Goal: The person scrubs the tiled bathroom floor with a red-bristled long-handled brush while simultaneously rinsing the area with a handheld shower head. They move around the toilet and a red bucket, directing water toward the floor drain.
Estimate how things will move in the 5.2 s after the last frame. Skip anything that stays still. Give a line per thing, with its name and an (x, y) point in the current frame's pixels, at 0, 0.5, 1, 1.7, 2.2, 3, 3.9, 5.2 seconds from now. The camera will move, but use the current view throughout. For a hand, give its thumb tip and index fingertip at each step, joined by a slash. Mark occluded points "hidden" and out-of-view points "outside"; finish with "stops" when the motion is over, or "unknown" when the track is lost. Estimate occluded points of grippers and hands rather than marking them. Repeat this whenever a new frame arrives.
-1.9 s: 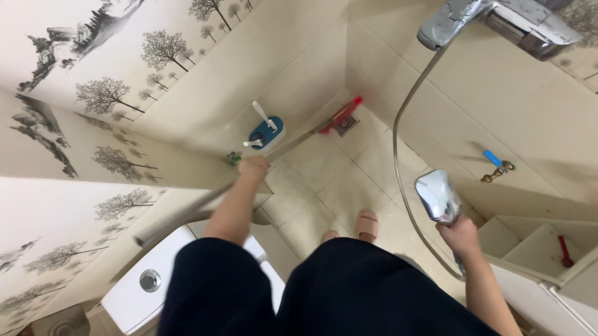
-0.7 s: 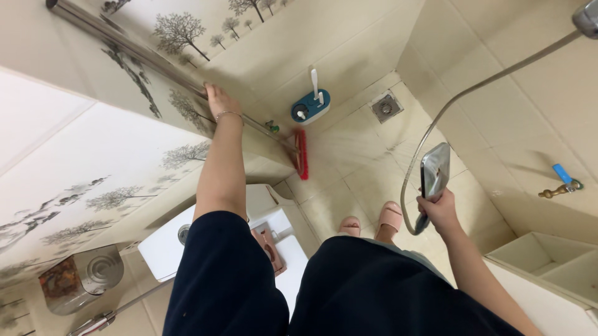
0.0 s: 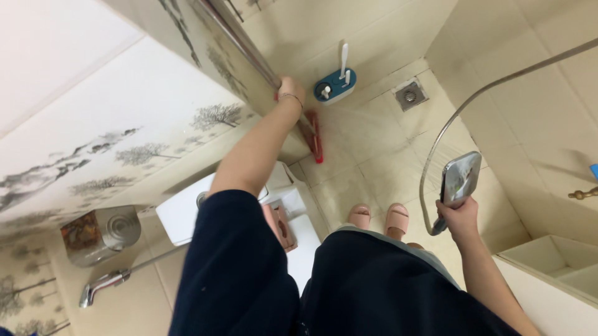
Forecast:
red-bristled long-handled brush: (278, 90) (274, 120) (265, 125) (246, 120) (249, 119) (232, 129) (253, 136) (253, 136)
chrome handheld shower head: (456, 189) (444, 176) (415, 181) (412, 196) (427, 218) (430, 237) (403, 235) (434, 293)
left hand: (288, 99)/(283, 96) (288, 130)/(287, 129) (284, 138)/(283, 140) (266, 138)/(262, 138) (277, 135)/(274, 126) (260, 144)/(258, 141) (293, 159)/(301, 142) (402, 182)/(400, 173)
right hand: (437, 203)/(442, 204) (428, 192)/(435, 190) (401, 198)/(416, 200) (409, 219)/(426, 217) (420, 237)/(432, 235) (428, 256)/(439, 254) (407, 255)/(410, 246) (438, 306)/(440, 302)

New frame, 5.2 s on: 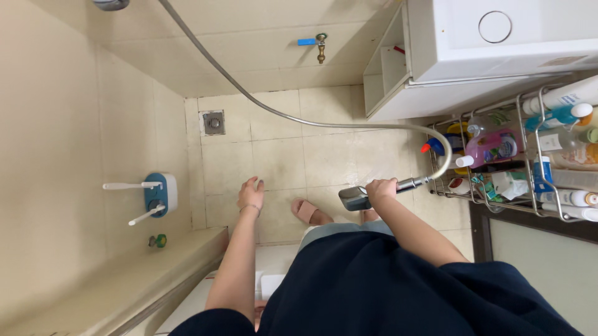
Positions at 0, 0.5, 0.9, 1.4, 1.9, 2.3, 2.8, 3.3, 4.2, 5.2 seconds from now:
chrome handheld shower head: (366, 195) (383, 192) (403, 199) (415, 218) (419, 231) (420, 237) (409, 249) (406, 276) (426, 236) (428, 236)
left hand: (261, 182)/(255, 178) (279, 189)/(272, 184) (318, 217)/(308, 213) (342, 254)/(330, 249) (363, 327)/(350, 322) outside outside outside outside (373, 274)/(370, 267)
right hand: (376, 197)/(375, 193) (396, 201)/(391, 187) (416, 199)/(410, 194) (428, 224)/(425, 212) (443, 232)/(440, 225) (445, 237)/(440, 228) (431, 252)/(426, 247) (428, 280)/(423, 278) (448, 245)/(442, 227) (439, 226)/(441, 225)

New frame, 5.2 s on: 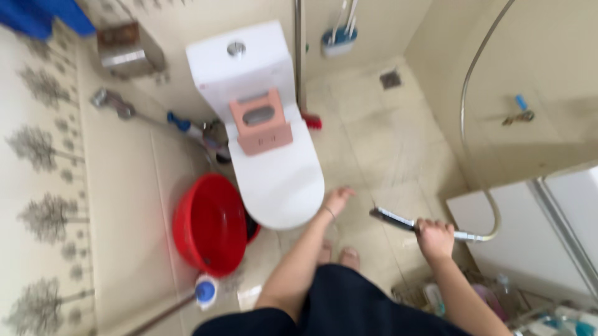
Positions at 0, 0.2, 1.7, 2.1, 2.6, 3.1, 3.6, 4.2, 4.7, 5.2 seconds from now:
chrome handheld shower head: (404, 223) (398, 223) (480, 116) (470, 99) (410, 95) (380, 109) (357, 105) (360, 103) (446, 65) (435, 58)
left hand: (351, 187)/(350, 189) (383, 185)/(389, 191) (437, 131)/(423, 129) (425, 114)/(420, 114) (378, 106)/(374, 106) (358, 124)/(353, 124) (345, 124)/(337, 121) (346, 119)/(337, 116) (408, 80)/(400, 76) (401, 78)/(393, 73)
right hand: (418, 228)/(420, 229) (414, 228)/(416, 229) (514, 104)/(498, 97) (466, 83)/(461, 88) (457, 103)/(446, 103) (458, 100)/(449, 101) (453, 94)/(444, 96) (456, 95)/(448, 97) (445, 64)/(435, 64) (437, 61)/(427, 60)

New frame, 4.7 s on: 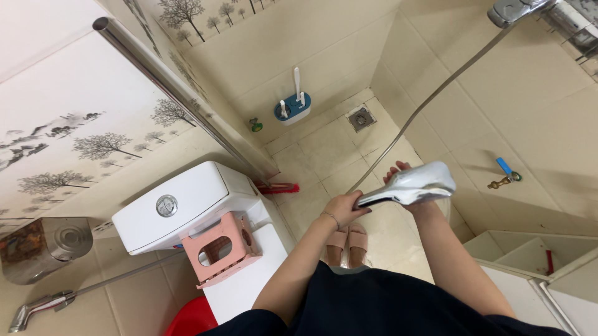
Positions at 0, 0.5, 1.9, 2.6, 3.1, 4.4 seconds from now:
chrome handheld shower head: (409, 189) (396, 177) (340, 183) (363, 153) (471, 115) outside
left hand: (369, 211)/(360, 202) (361, 205)/(351, 198) (316, 217)/(312, 210) (340, 191)/(335, 183) (440, 189)/(440, 166) (332, 190)/(318, 161)
right hand: (411, 165)/(399, 165) (400, 167)/(388, 167) (580, 57)/outside outside/(596, 38) (431, 158)/(430, 147) outside

